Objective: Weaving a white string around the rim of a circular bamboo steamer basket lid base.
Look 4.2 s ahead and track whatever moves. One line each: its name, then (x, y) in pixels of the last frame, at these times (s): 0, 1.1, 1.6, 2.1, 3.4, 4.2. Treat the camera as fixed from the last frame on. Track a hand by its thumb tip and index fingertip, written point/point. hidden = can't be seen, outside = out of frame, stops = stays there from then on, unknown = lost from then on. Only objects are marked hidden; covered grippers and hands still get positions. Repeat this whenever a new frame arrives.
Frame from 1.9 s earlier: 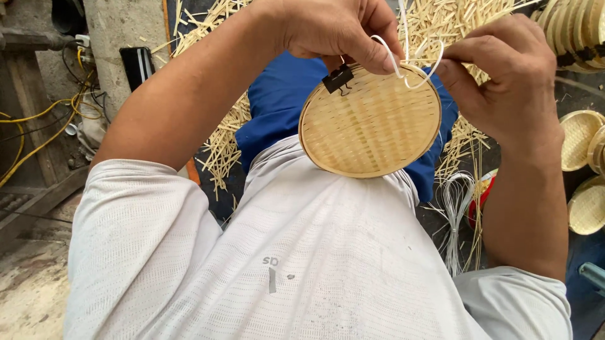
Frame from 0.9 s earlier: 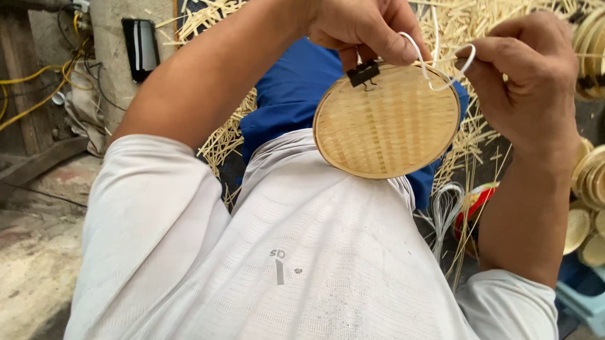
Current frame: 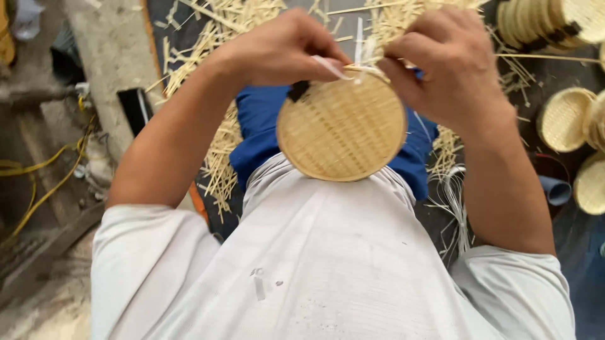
round woven bamboo lid: (341, 123) (342, 129) (353, 127) (351, 94) (373, 107) (347, 122)
white string: (354, 74) (356, 86) (352, 83) (349, 52) (346, 84) (346, 76)
long thin bamboo strip: (534, 56) (514, 109) hidden hidden (440, 102) (528, 133)
left hand: (340, 71)/(344, 61) (344, 82)/(351, 75) (355, 80)/(353, 78) (345, 52)/(341, 54) (349, 81)/(347, 76) (348, 76)/(344, 76)
right hand: (390, 69)/(395, 63) (379, 76)/(392, 79) (378, 80)/(377, 82) (372, 66)/(376, 65) (368, 74)/(361, 78) (371, 82)/(370, 74)

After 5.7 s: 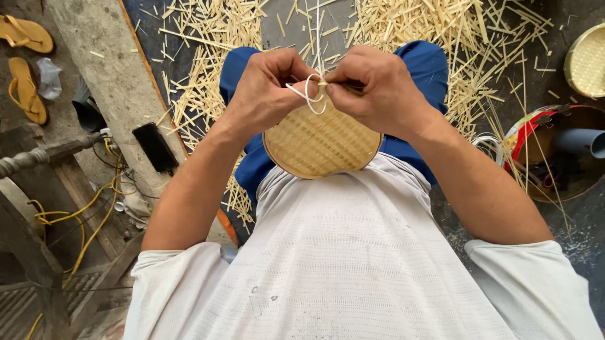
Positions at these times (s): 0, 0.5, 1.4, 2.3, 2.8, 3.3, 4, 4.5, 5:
round woven bamboo lid: (322, 130) (316, 132) (314, 132) (319, 133) (321, 135) (318, 134) (325, 132) (311, 149) (305, 148)
white string: (315, 94) (308, 93) (331, 103) (337, 106) (334, 113) (332, 114) (321, 86) (308, 90) (300, 85)
long thin bamboo strip: hidden (421, 97) (427, 96) hidden hidden hidden hidden (410, 107) (393, 107)
right hand: (331, 90)/(333, 82) (324, 105)/(330, 102) (340, 141)/(343, 134) (337, 88)/(332, 77) (334, 90)/(334, 86) (331, 90)/(331, 83) (322, 65)/(335, 60) (312, 103)/(316, 95) (294, 99)/(304, 102)

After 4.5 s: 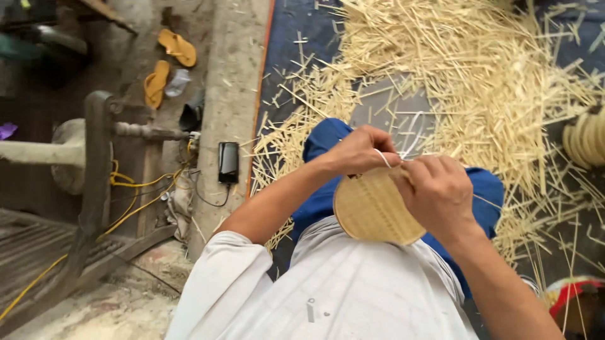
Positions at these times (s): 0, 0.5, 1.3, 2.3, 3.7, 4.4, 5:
round woven bamboo lid: (380, 204) (375, 202) (380, 197) (388, 201) (413, 186) (405, 185) (405, 188)
white string: (397, 159) (392, 153) (383, 181) (366, 190) (389, 216) (377, 214) (440, 187)
long thin bamboo strip: (484, 200) (469, 196) (465, 185) (485, 210) hidden hidden (421, 237)
left hand: (397, 161)/(392, 160) (395, 157)/(389, 155) (396, 155)/(391, 154) (400, 163)/(400, 162) (419, 188)/(399, 160) (408, 195)/(397, 188) (407, 200)/(406, 191)
right hand: (400, 169)/(405, 164) (386, 160)/(394, 165) (383, 218)/(392, 218) (408, 177)/(407, 169) (429, 187)/(429, 192) (421, 197)/(421, 199) (424, 199)/(424, 201)

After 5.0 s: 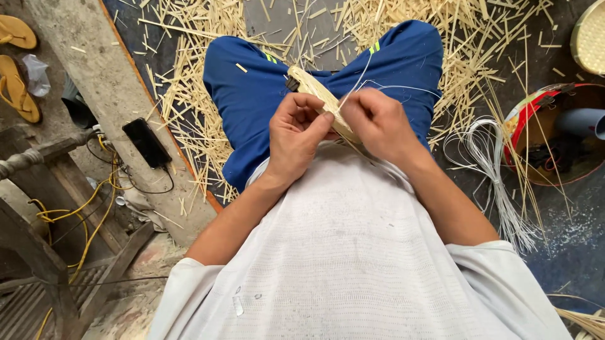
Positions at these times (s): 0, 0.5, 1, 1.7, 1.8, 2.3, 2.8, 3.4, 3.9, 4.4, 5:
white string: (359, 83) (388, 139) (355, 91) (337, 96) (343, 91) (334, 102) (340, 102) (335, 108) hidden hidden hidden
long thin bamboo strip: (357, 149) (366, 159) (360, 156) (364, 158) (361, 157) hidden hidden hidden hidden (367, 157) (340, 150)
left hand: (329, 116)/(325, 105) (329, 114)/(328, 102) (326, 115)/(324, 100) (330, 115)/(327, 101) (329, 115)/(327, 100) (329, 115)/(325, 99) (331, 119)/(326, 113) (333, 122)/(336, 109) (335, 125)/(329, 124) (331, 127)/(324, 126) (319, 120)/(314, 117)
right hand: (347, 105)/(349, 107) (453, 188)/(461, 174) (344, 114)/(344, 106) (344, 108)/(340, 100) (348, 92)/(346, 87) (343, 120)/(338, 112) (347, 108)/(343, 112) (343, 120)/(339, 109) (334, 126)/(336, 109) (385, 166)/(381, 161) (351, 162)/(352, 156)

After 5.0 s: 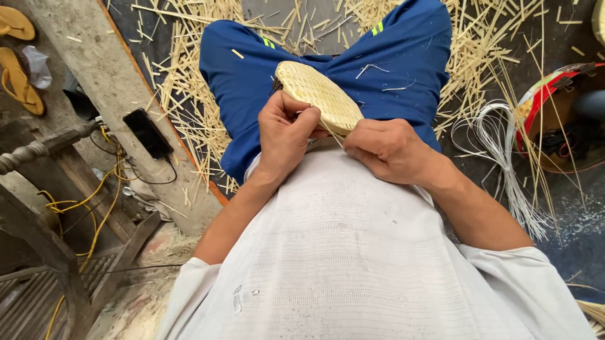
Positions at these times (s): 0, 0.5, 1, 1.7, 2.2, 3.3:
round woven bamboo lid: (320, 98) (320, 86) (313, 89) (275, 109) (296, 118) (284, 129)
long thin bamboo strip: (338, 140) (361, 138) (366, 142) (295, 91) (296, 23) (348, 33)
left hand: (317, 108)/(311, 105) (317, 89)/(301, 81) (306, 87)/(306, 63) (233, 83)/(232, 61) (250, 72)/(256, 38) (244, 85)/(269, 64)
right hand: (349, 152)/(350, 147) (259, 222)/(227, 185) unknown

